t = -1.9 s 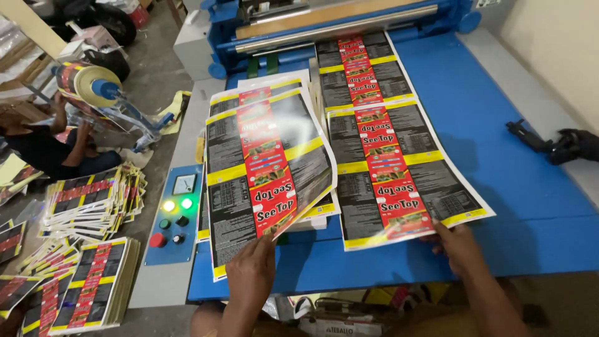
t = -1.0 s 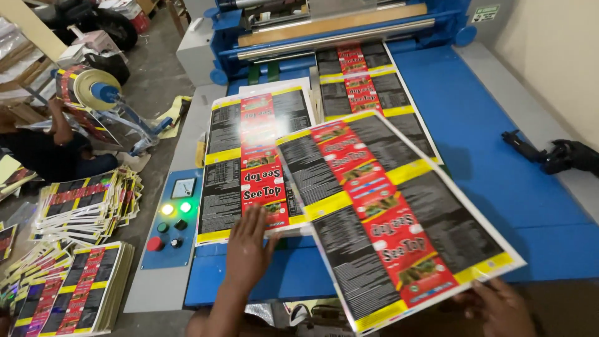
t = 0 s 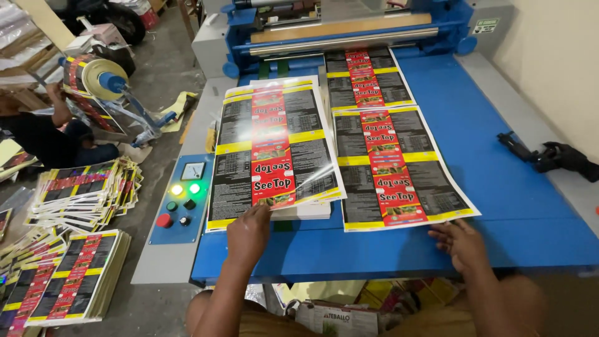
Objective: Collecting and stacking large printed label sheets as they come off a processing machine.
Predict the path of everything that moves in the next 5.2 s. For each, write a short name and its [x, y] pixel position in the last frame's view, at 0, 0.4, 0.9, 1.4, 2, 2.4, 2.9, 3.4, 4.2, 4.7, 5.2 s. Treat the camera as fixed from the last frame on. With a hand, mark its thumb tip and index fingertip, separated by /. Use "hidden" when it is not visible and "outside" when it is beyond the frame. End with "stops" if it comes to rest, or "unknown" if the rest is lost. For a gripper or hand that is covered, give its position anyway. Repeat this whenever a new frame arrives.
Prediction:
printed SeeTop label sheet: [387, 161] [373, 132] [344, 29] [344, 29] [344, 29] [344, 29] [344, 29] hidden hidden hidden hidden
printed SeeTop label sheet: [271, 143] [265, 137] [279, 126] [385, 153] [378, 133] [344, 9] [344, 9] [344, 9] [344, 9] [344, 9] hidden
printed SeeTop label sheet: hidden hidden [214, 170] [214, 170] [270, 138] [273, 134] [283, 133] [359, 138] [368, 100] [339, 23] [339, 23]
printed SeeTop label sheet: hidden hidden hidden hidden hidden [216, 176] [216, 176] [216, 176] [267, 131] [290, 108] [389, 166]
left hand: [268, 213]/[266, 212] [263, 210]/[261, 212] [299, 229]/[302, 214] [302, 216]/[288, 190] [276, 215]/[279, 207] [303, 230]/[307, 218] [337, 252]/[336, 230] [292, 223]/[277, 198] [266, 217]/[267, 208] [336, 225]/[335, 211] [276, 225]/[273, 205]
right hand: [447, 223]/[442, 217] [429, 185]/[423, 184] [373, 218]/[369, 207] [441, 248]/[438, 244] [414, 199]/[412, 200] [382, 221]/[382, 215] [386, 235]/[382, 229] [437, 236]/[434, 240] [425, 172]/[420, 172] unknown

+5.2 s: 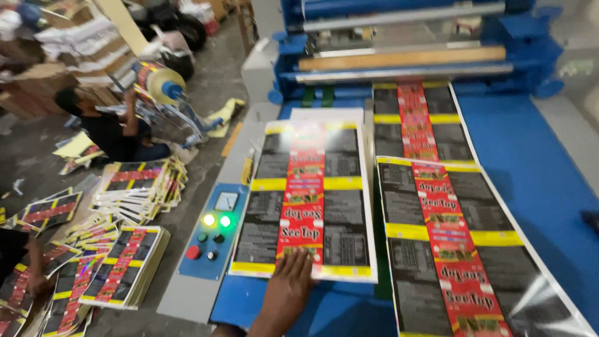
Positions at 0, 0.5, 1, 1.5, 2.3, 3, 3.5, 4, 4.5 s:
printed SeeTop label sheet: [447, 236] [436, 190] [419, 138] [419, 138] [419, 138] [419, 138] hidden hidden hidden
printed SeeTop label sheet: [304, 185] [303, 186] [333, 202] [429, 219] [431, 193] [432, 131] stops
printed SeeTop label sheet: hidden hidden [258, 207] [258, 207] [306, 186] [381, 215] [453, 247] [428, 203] [412, 110]
printed SeeTop label sheet: hidden hidden hidden hidden hidden [288, 183] [305, 185] [307, 190] [347, 214]
left hand: [308, 278]/[307, 254] [300, 269]/[302, 259] [363, 297]/[366, 283] [321, 277]/[304, 245] [299, 269]/[303, 258] [349, 284]/[341, 258] [308, 275]/[308, 262] [306, 274]/[307, 265] [383, 325]/[385, 305]
right hand: [489, 322]/[486, 323] [464, 259]/[460, 260] [418, 300]/[419, 284] [510, 328]/[513, 323] [482, 267]/[478, 264] [465, 308]/[460, 309] outside [478, 281]/[475, 279] [419, 318]/[413, 305]

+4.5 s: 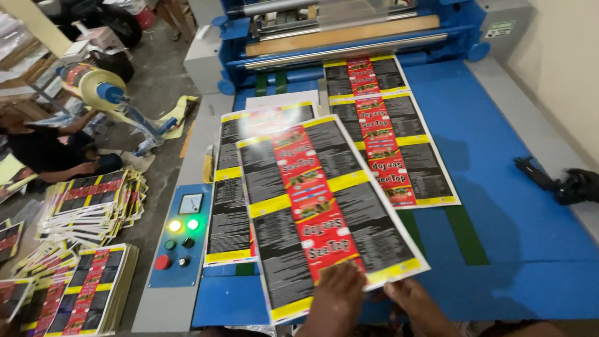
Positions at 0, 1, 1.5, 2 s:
printed SeeTop label sheet: [310, 196] [401, 209] [377, 162] [377, 162]
printed SeeTop label sheet: [230, 183] [268, 174] [274, 179] [341, 211]
left hand: [358, 296]/[358, 277] [276, 257]/[276, 248] [295, 269]/[295, 258] [322, 277]/[318, 258]
right hand: [392, 284]/[386, 273] [471, 297]/[466, 289] [443, 273]/[444, 261] unknown

